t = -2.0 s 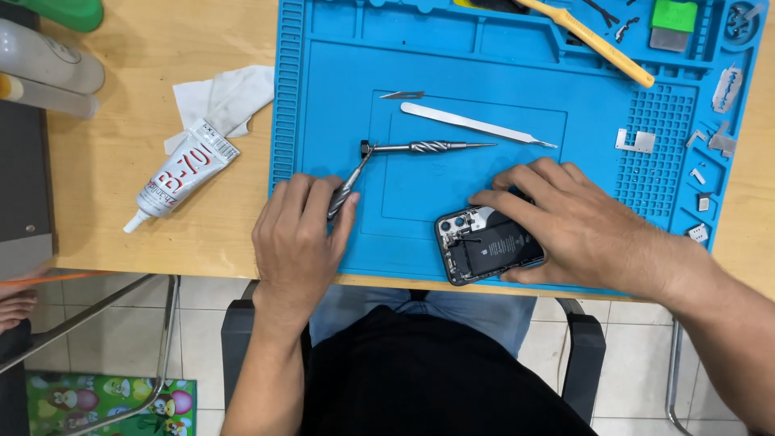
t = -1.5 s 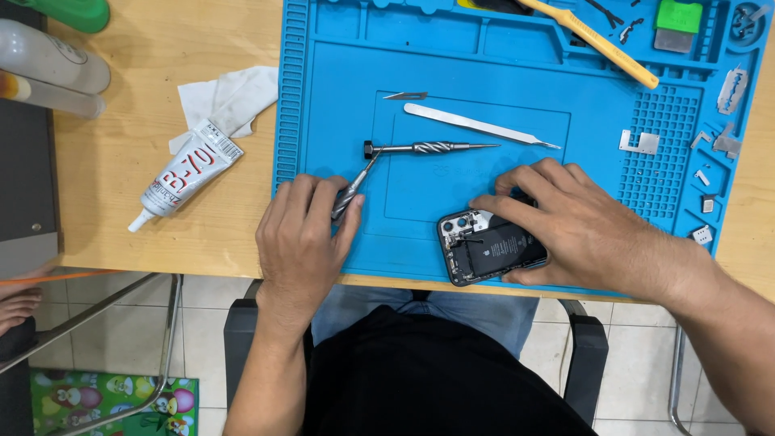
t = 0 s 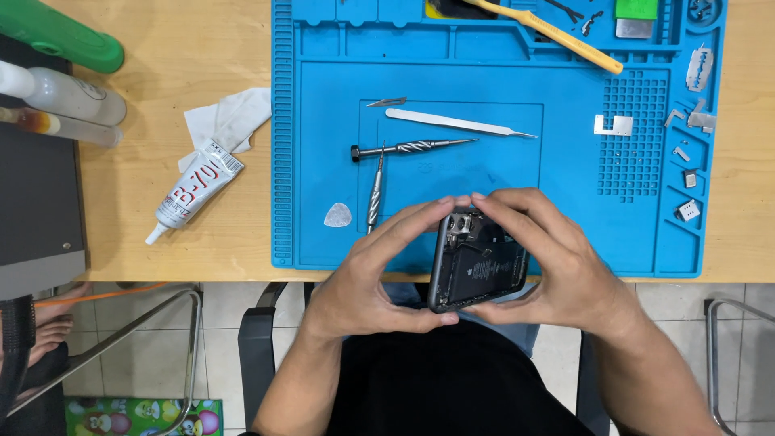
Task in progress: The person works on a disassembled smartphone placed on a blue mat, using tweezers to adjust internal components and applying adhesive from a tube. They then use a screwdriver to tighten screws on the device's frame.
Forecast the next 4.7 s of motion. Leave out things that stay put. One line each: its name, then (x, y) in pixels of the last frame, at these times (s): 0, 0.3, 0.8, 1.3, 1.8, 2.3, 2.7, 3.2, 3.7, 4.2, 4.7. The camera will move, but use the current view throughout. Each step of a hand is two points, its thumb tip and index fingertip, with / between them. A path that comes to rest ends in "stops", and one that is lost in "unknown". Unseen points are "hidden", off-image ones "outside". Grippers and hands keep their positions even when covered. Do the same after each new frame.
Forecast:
opened black smartphone: (481, 258) (483, 287) (532, 313) (526, 326) (521, 328) (507, 344) (510, 345) (498, 332) (489, 330) (490, 327) (513, 352)
left hand: (454, 320)/(451, 205) (452, 344)/(452, 235) (511, 373)/(472, 234) (463, 397)/(487, 284) (467, 382)/(482, 292) (500, 419)/(494, 308) (499, 421)/(491, 312) (461, 334)/(471, 284) (462, 324)/(476, 292) (455, 311)/(477, 290) (455, 357)/(480, 289)
right hand: (465, 306)/(478, 198) (465, 329)/(471, 258) (518, 404)/(503, 257) (489, 362)/(563, 266) (495, 369)/(564, 271) (510, 383)/(510, 324) (510, 395)/(509, 325) (484, 364)/(532, 285) (481, 360)/(539, 291) (478, 362)/(530, 292) (491, 406)/(523, 267)

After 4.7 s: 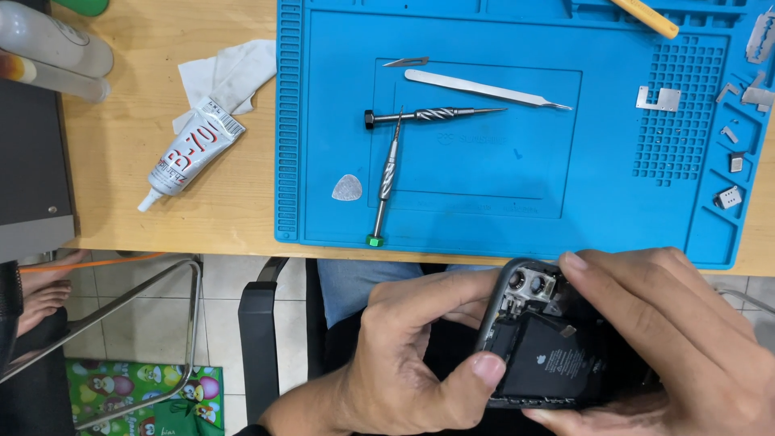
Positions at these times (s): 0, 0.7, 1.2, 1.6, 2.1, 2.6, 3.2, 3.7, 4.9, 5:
opened black smartphone: (557, 345) (553, 353) (560, 341) (565, 340) (565, 365) (562, 365) (572, 353) (568, 359) (551, 317) (533, 258)
left hand: (501, 351)/(522, 272) (501, 365)/(524, 309) (490, 337)/(508, 299) (493, 332)/(510, 287) (482, 322)/(506, 294) outside/(513, 315) outside/(566, 317) outside/(562, 335) (461, 347)/(466, 248) (433, 284)/(424, 208)
right hand: (521, 399)/(567, 249) (524, 398)/(584, 274) (521, 395)/(520, 338) (517, 391)/(516, 341) (542, 410)/(538, 334) (554, 405)/(586, 274) (553, 396)/(600, 388) (549, 393)/(585, 393) (520, 408)/(501, 335) (513, 314)/(502, 273)

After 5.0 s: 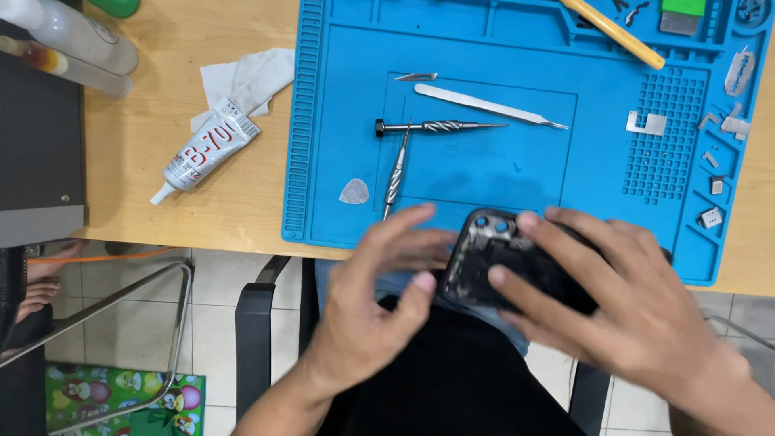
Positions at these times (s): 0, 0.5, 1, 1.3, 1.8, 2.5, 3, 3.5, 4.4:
opened black smartphone: (527, 266) (508, 219) (525, 220) stops
silver tweezers: (489, 107) (489, 107) (479, 100) (607, 137) (507, 174) (515, 175) (512, 178) (513, 188) (512, 193)
green-capped screwdriver: (395, 184) (401, 177) (338, 135) stops
left hand: (435, 280)/(429, 210) (415, 182)/(382, 180) (349, 128)/(327, 109) (456, 222)/(453, 210) (450, 216)/(449, 211) (455, 220)/(451, 211) stops
right hand: (507, 317)/(499, 275) (487, 264)/(479, 205) (515, 108)/(528, 99) (639, 160)/(643, 137) (529, 208)/(547, 199) (530, 209)/(548, 205) (528, 215)/(542, 204) (521, 229)/(537, 213) (514, 236)/(532, 216)

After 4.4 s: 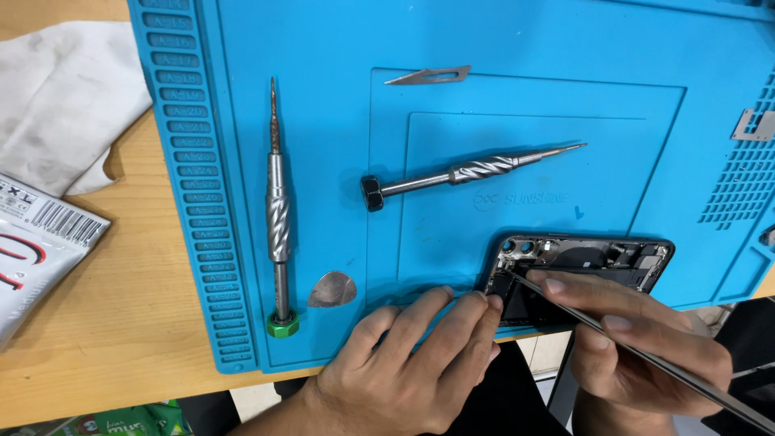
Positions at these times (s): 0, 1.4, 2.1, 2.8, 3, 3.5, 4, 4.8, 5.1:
silver tweezers: (636, 350) (690, 332) (748, 355) (764, 383) (758, 405) (727, 399) (661, 368) (651, 357) (659, 369)
left hand: (505, 339)/(492, 314) (507, 311)/(509, 297) (522, 321)/(517, 293) (513, 324)/(515, 282) (516, 325)/(513, 284) (525, 331)/(514, 285) (500, 328)/(502, 292) (494, 313)/(493, 296) (498, 313)/(492, 295)
right hand: (585, 339)/(620, 322) (700, 347)/(720, 334) (739, 356)/(763, 344) (687, 351)/(713, 342) (650, 355)/(683, 348) (611, 337)/(635, 335) (583, 322)/(598, 312) (579, 318)/(607, 300) (582, 322)/(613, 312)

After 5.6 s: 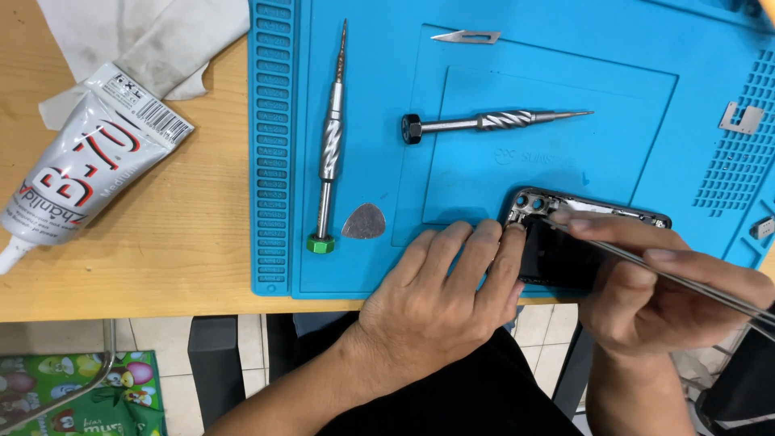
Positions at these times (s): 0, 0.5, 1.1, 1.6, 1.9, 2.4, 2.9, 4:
silver tweezers: (672, 277) (680, 286) (668, 298) (678, 301) (671, 306) (671, 299) (619, 365) (195, 168)
B-7000 glue tube: (92, 160) (92, 160) (92, 160) (92, 160) (92, 160) (92, 160) (92, 160) (355, 348)
left hand: (523, 276)/(513, 229) (522, 262)/(523, 246) (536, 292)/(518, 244) (540, 290)/(511, 244) (539, 289)/(511, 244) (540, 291)/(509, 246) (561, 396)/(571, 362) (288, 384)/(277, 354)
right hand: (636, 267)/(664, 261) (602, 253)/(619, 245) (587, 258)/(601, 251) (591, 258)/(603, 249) (582, 254)/(596, 252) (585, 256)/(599, 250) (565, 382)/(552, 355) outside/(563, 344)

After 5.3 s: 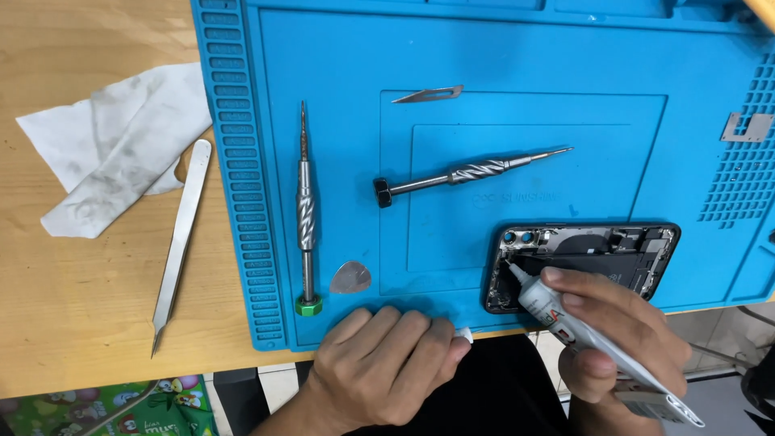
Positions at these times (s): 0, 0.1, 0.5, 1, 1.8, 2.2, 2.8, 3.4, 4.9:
B-7000 glue tube: (593, 343) (592, 343) (589, 341) (588, 341) (591, 340) (592, 341) (746, 433) outside outside
white glue cap: (464, 335) (463, 334) (463, 332) (463, 331) (464, 328) (465, 329) (509, 416) outside outside
left hand: (469, 340)/(440, 336) (470, 336)/(440, 335) (468, 335)/(440, 334) (467, 334)/(440, 333) (469, 331)/(440, 334) (469, 332)/(440, 335) (520, 431)/(514, 397) outside outside
right hand: (594, 353)/(569, 297) (591, 348)/(566, 296) (584, 345)/(559, 294) (586, 343)/(559, 294) (588, 342)/(558, 293) (591, 344)/(565, 294) outside/(707, 397) outside outside

